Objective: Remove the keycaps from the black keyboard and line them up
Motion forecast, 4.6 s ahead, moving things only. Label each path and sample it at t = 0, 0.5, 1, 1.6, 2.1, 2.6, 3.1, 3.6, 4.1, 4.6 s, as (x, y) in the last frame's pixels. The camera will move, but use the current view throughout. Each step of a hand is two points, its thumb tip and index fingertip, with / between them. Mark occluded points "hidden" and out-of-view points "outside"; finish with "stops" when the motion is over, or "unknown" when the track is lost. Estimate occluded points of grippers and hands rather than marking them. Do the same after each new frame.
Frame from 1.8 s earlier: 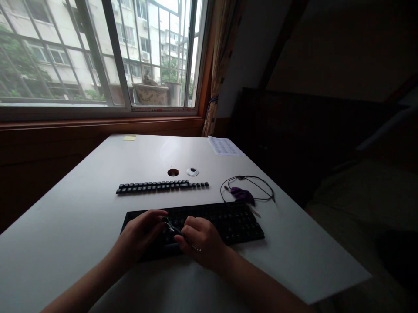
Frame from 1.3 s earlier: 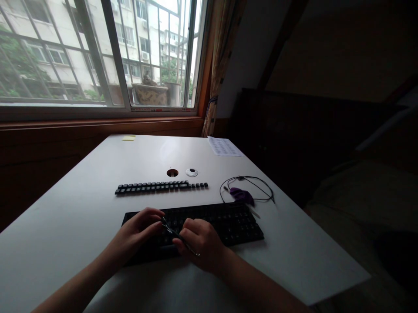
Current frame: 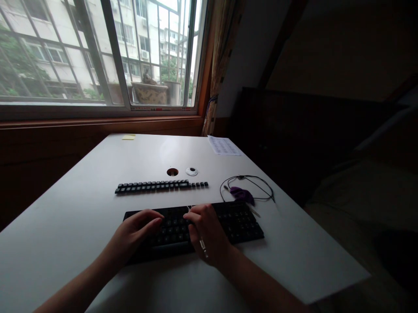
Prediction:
keycap puller with dark handle and metal prongs: (197, 233) (192, 241) (195, 239) (213, 201) (221, 186) (220, 184) (221, 185) (221, 185) (221, 185) (227, 182)
black keycap: (163, 218) (170, 231) (173, 228) (209, 191) (213, 184) stops
left hand: (162, 220)/(164, 222) (170, 232)/(169, 236) (167, 224)/(173, 232) (165, 236)/(172, 222) (166, 252)/(175, 223) stops
right hand: (192, 227)/(184, 219) (174, 243)/(175, 232) (178, 237)/(176, 229) (212, 195)/(211, 190) (215, 185)/(214, 183) (214, 185)/(211, 181) (213, 185)/(211, 181) (212, 185)/(210, 183) (212, 185)/(210, 183) (217, 178)/(215, 179)

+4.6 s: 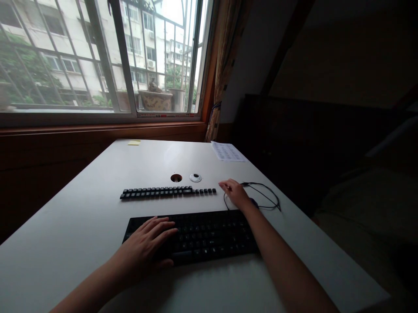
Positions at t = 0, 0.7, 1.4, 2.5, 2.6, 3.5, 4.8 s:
keycap puller with dark handle and metal prongs: (231, 190) (273, 201) (271, 202) (270, 201) (270, 201) (265, 205) (260, 202)
left hand: (170, 260)/(180, 231) (169, 254)/(178, 232) (135, 218)/(136, 219) (132, 218)/(133, 221) stops
right hand: (221, 185)/(219, 186) (278, 189)/(263, 200) (264, 194)/(266, 194) (269, 193)/(261, 199) (269, 193)/(262, 199) (261, 196)/(259, 209) (255, 196)/(253, 211)

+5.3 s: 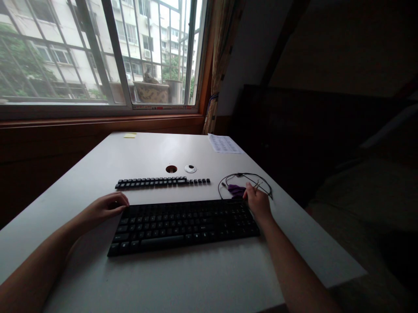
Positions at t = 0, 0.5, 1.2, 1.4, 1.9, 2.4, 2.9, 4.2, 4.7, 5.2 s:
keycap puller with dark handle and metal prongs: (253, 190) (252, 190) (250, 192) (251, 192) (253, 191) (255, 192) (254, 191) (183, 203) stops
left hand: (127, 206)/(127, 209) (127, 206)/(127, 209) (126, 208)/(127, 209) (126, 207)/(127, 209) (127, 207)/(127, 209) (127, 207)/(127, 209) (127, 207)/(128, 208) (156, 230)/(167, 222) (164, 232)/(177, 224) (165, 233)/(173, 227)
right hand: (247, 183)/(244, 199) (248, 183)/(245, 199) (240, 188)/(242, 201) (241, 188)/(242, 202) (244, 186)/(243, 200) (246, 185)/(244, 198) (246, 185)/(242, 196) (173, 197)/(172, 215) (173, 201)/(171, 218) (173, 202)/(170, 218)

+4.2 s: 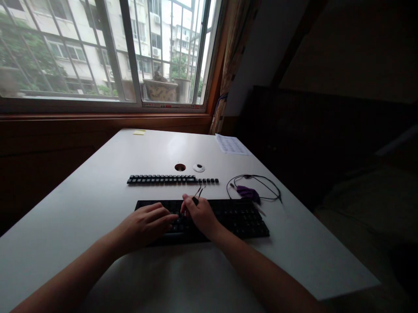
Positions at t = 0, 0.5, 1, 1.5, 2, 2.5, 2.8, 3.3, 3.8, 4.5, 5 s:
keycap puller with dark handle and metal prongs: (194, 201) (195, 203) (195, 204) (194, 204) (194, 206) (194, 205) (194, 204) (194, 205) (196, 208) (196, 211) (196, 211)
left hand: (168, 226)/(179, 219) (176, 228)/(189, 221) (177, 229)/(184, 223) (176, 225)/(181, 224) (171, 220)/(175, 218) (170, 219)/(176, 215) (171, 218)/(177, 214) (175, 220)/(175, 216) (176, 220)/(175, 217) (173, 219)/(175, 215) (173, 219)/(175, 215)
right hand: (185, 194)/(183, 212) (186, 198)/(182, 215) (185, 199)/(181, 214) (184, 200)/(180, 213) (180, 209)/(179, 210) (181, 208)/(181, 210) (180, 208)/(182, 209) (180, 208)/(182, 211) (178, 216)/(187, 211) (178, 223)/(187, 213) (177, 223)/(186, 213)

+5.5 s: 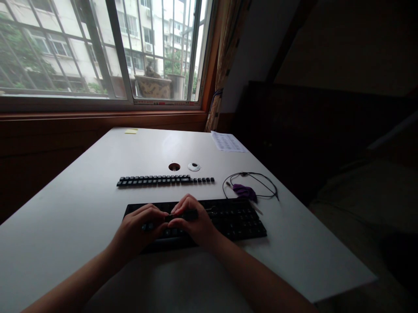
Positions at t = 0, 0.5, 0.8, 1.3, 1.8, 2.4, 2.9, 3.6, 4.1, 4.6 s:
keycap puller with dark handle and metal prongs: (189, 214) (189, 215) (189, 214) (189, 214) (189, 214) (197, 204) (195, 207) (193, 208) (196, 207) (192, 205)
black keycap: (167, 219) (166, 219) (167, 219) (167, 220) (167, 221) (162, 211) stops
left hand: (166, 223)/(167, 219) (165, 224)/(166, 220) (166, 224)/(167, 220) (166, 226)/(167, 221) (167, 227)/(169, 222) (159, 216)/(159, 211) stops
right hand: (170, 226)/(180, 217) (169, 227)/(181, 217) (169, 227)/(179, 217) (170, 228)/(181, 218) (169, 228)/(179, 219) (189, 199)/(187, 215) (186, 202)/(188, 218) (183, 204)/(185, 220) (185, 202)/(186, 215) (183, 206)/(178, 203)

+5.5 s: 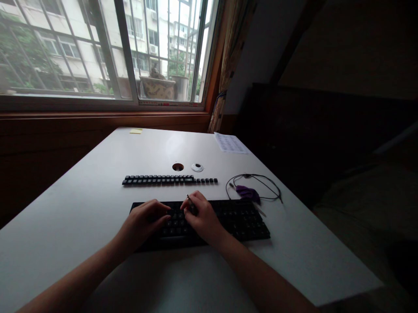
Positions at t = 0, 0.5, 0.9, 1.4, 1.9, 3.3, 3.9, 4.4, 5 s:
keycap puller with dark handle and metal prongs: (193, 208) (190, 213) (190, 214) (189, 218) (225, 184) (229, 178) (228, 179) (228, 178) (224, 178)
black keycap: (170, 212) (173, 213) (172, 213) (173, 215) (214, 181) (220, 180) stops
left hand: (168, 216)/(169, 212) (168, 217)/(169, 214) (167, 217)/(168, 213) (167, 218)/(168, 216) (159, 210)/(163, 209) (145, 195)/(146, 194) stops
right hand: (187, 209)/(182, 210) (177, 218)/(175, 209) (177, 219)/(175, 211) (178, 221)/(174, 212) (214, 184)/(212, 180) (222, 182)/(220, 179) (221, 182)/(219, 179) (220, 183)/(217, 176) (217, 183)/(215, 179)

